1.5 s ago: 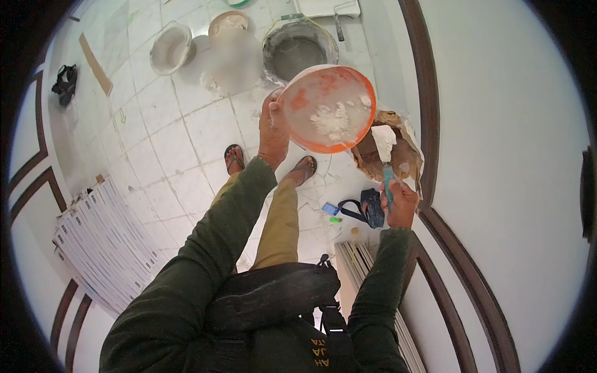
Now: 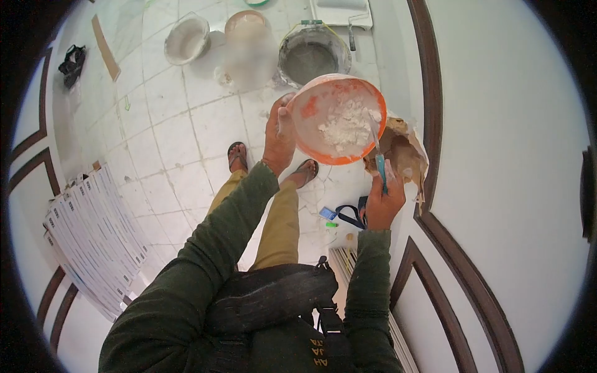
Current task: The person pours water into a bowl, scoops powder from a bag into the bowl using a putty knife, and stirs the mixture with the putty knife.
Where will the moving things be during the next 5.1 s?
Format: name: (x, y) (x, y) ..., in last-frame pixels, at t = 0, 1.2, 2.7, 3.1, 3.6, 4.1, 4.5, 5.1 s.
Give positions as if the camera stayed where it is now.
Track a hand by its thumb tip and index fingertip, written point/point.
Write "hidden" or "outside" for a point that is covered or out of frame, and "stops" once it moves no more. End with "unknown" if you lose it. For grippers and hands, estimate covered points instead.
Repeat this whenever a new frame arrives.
orange plastic bowl: (337, 119) (327, 112) (298, 99) (299, 94) (306, 95) (336, 115) (348, 126) (347, 131)
putty knife with teal handle: (379, 154) (355, 154) hidden hidden (372, 145) (389, 169) (395, 179) (384, 155)
left hand: (281, 107)/(294, 96) (271, 104)/(288, 94) (258, 100)/(264, 91) (240, 98)/(260, 89) (269, 103)/(268, 88) (279, 105)/(296, 95) (298, 113)/(311, 104) (298, 117)/(310, 106)
right hand: (379, 175)/(387, 162) (360, 172)/(365, 159) (373, 138)/(377, 135) (366, 140)/(369, 134) (376, 148)/(374, 149) (394, 181)/(388, 184) (399, 194)/(390, 198) (381, 174)/(387, 165)

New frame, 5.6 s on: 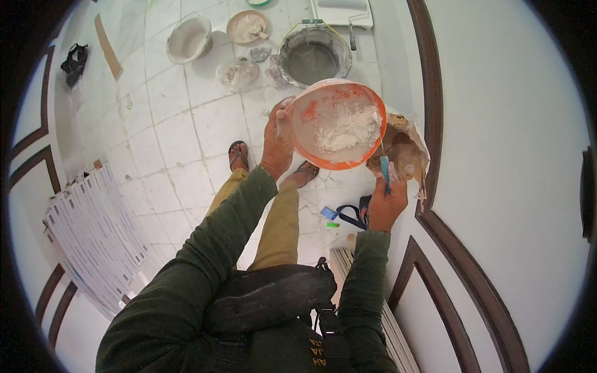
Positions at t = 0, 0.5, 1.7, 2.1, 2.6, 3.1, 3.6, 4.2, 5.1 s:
orange plastic bowl: (337, 124) (330, 117) (196, 81) (170, 86) (181, 84) (159, 96) (161, 99) (130, 113) (77, 142)
putty knife with teal handle: (383, 156) (374, 165) (334, 165) (286, 148) (235, 174) (284, 183) (286, 193) (297, 175) (147, 31)
left hand: (281, 109)/(296, 100) (267, 103)/(286, 93) (106, 92)/(148, 57) (95, 99)/(132, 64) (104, 93)/(140, 62) (90, 103)/(125, 70) (93, 136)/(120, 101) (82, 156)/(103, 117) (35, 171)/(54, 132)
right hand: (382, 177)/(389, 164) (378, 188)/(384, 175) (343, 227)/(355, 203) (306, 212)/(314, 181) (268, 222)/(270, 194) (309, 240)/(313, 207) (314, 234)/(310, 213) (316, 213)/(323, 189) (128, 76)/(151, 67)

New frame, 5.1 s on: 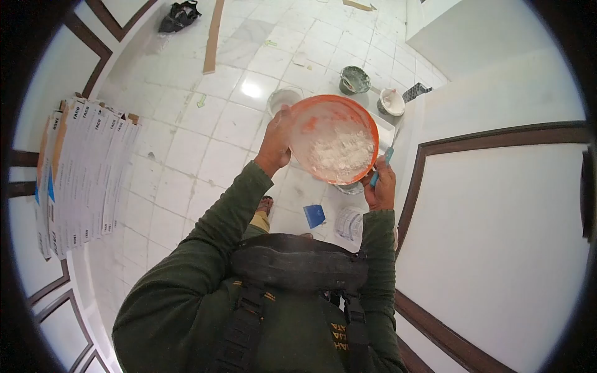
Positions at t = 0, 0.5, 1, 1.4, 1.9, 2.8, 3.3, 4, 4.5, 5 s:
orange plastic bowl: (333, 139) (323, 129) (324, 134) (326, 135) (320, 136) (310, 133) (314, 138) (309, 131) (313, 128) (318, 130)
putty knife with teal handle: (389, 152) (383, 154) (388, 147) (409, 166) (370, 162) (347, 153) (349, 150) (344, 164) (326, 147) (332, 150)
left hand: (285, 104)/(303, 108) (269, 110)/(309, 109) (293, 122)/(320, 119) (296, 121)/(330, 119) (286, 117)/(320, 114) (275, 117)/(309, 114) (285, 119)/(317, 118) (275, 111)/(309, 110) (279, 107)/(312, 106) (283, 110)/(317, 108)
right hand: (382, 157)/(372, 152) (373, 156)/(364, 146) (372, 156)/(368, 151) (417, 186)/(416, 176) (379, 177)/(385, 177) (361, 172)/(366, 169) (371, 168)/(368, 168) (359, 170)/(360, 178) (345, 160)/(344, 155) (354, 164)/(347, 158)

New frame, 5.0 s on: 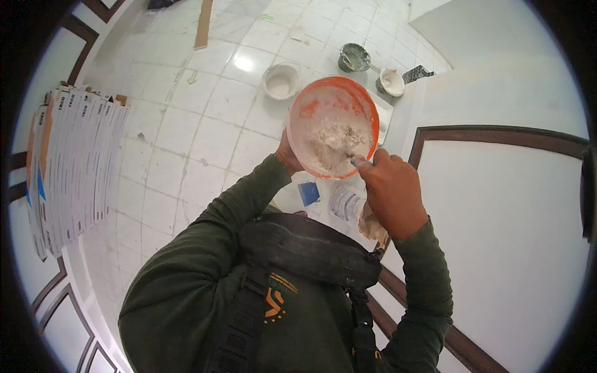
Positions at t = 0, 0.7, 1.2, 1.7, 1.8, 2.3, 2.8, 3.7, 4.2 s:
orange plastic bowl: (333, 128) (332, 135) (333, 131) (326, 123) (326, 123) (332, 130) (333, 134) (328, 131) (320, 130)
putty knife with teal handle: (354, 158) (352, 164) (383, 146) (358, 164) (357, 163) (358, 158) (336, 158) (370, 169) (348, 179)
left hand: (298, 104)/(333, 104) (305, 114)/(335, 116) (298, 105)/(331, 106) (288, 102)/(324, 101) (287, 102)/(322, 100) (296, 107)/(332, 108) (300, 110)/(336, 113) (292, 108)/(330, 108) (283, 109)/(323, 107)
right hand: (375, 175)/(368, 167) (378, 177)/(374, 173) (398, 155)/(402, 154) (374, 172)/(375, 178) (374, 171)/(372, 175) (382, 172)/(373, 163) (359, 179)/(353, 175) (386, 178)/(392, 179) (363, 191)/(369, 196)

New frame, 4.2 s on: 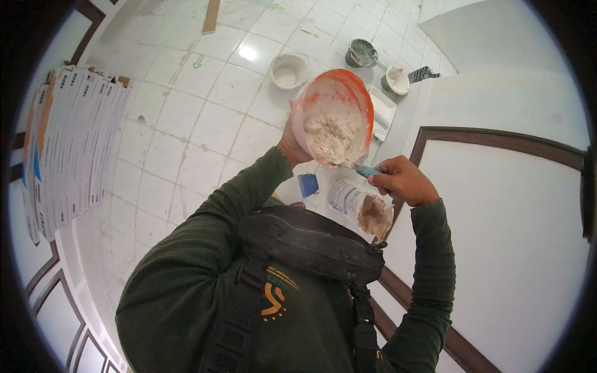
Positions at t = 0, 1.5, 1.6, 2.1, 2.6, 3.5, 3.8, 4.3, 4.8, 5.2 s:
orange plastic bowl: (332, 118) (344, 125) (341, 123) (347, 123) (349, 122) (351, 121) (349, 118) (349, 121) (356, 130) (352, 122)
putty knife with teal handle: (358, 169) (355, 156) (362, 167) (362, 156) (392, 150) (375, 153) (384, 156) (371, 151) (373, 141) (400, 134)
left hand: (297, 94)/(336, 96) (308, 99)/(345, 103) (304, 98)/(341, 101) (318, 100)/(348, 101) (316, 94)/(348, 97) (326, 96)/(353, 98) (317, 95)/(350, 97) (319, 93)/(352, 99) (331, 104)/(355, 107) (325, 91)/(354, 96)
right hand: (373, 181)/(378, 187) (378, 181)/(375, 176) (385, 187)/(382, 183) (381, 176)/(377, 171) (406, 164)/(406, 155) (397, 164)/(387, 157) (407, 169)/(397, 162) (393, 166)/(384, 158) (382, 158)/(380, 152) (419, 152)/(417, 144)

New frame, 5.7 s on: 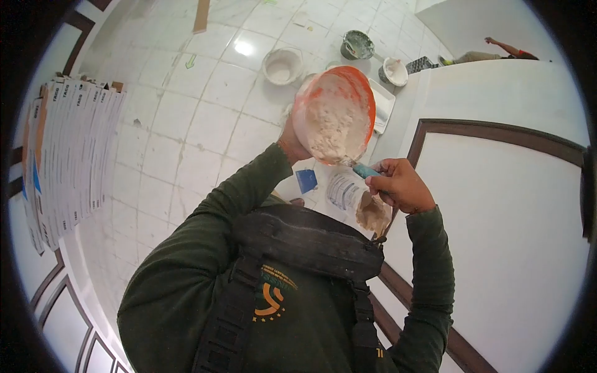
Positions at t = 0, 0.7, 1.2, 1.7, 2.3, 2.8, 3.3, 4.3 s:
orange plastic bowl: (334, 116) (347, 126) (351, 149) (345, 141) (364, 135) (375, 141) (389, 151) (382, 145)
putty knife with teal handle: (355, 166) (358, 168) (374, 169) (367, 184) (364, 194) (392, 186) (405, 171) (374, 188)
left hand: (310, 90)/(339, 88) (321, 106)/(353, 110) (327, 117)/(362, 129) (314, 111)/(354, 118) (311, 108)/(354, 106) (321, 103)/(360, 108) (355, 121)/(372, 115) (353, 106)/(371, 117)
right hand: (370, 179)/(370, 181) (382, 189)/(376, 183) (390, 195)/(379, 180) (394, 201)/(388, 191) (383, 223)/(376, 212) (417, 197)/(424, 186) (428, 171)/(430, 155) (373, 198)/(375, 190)

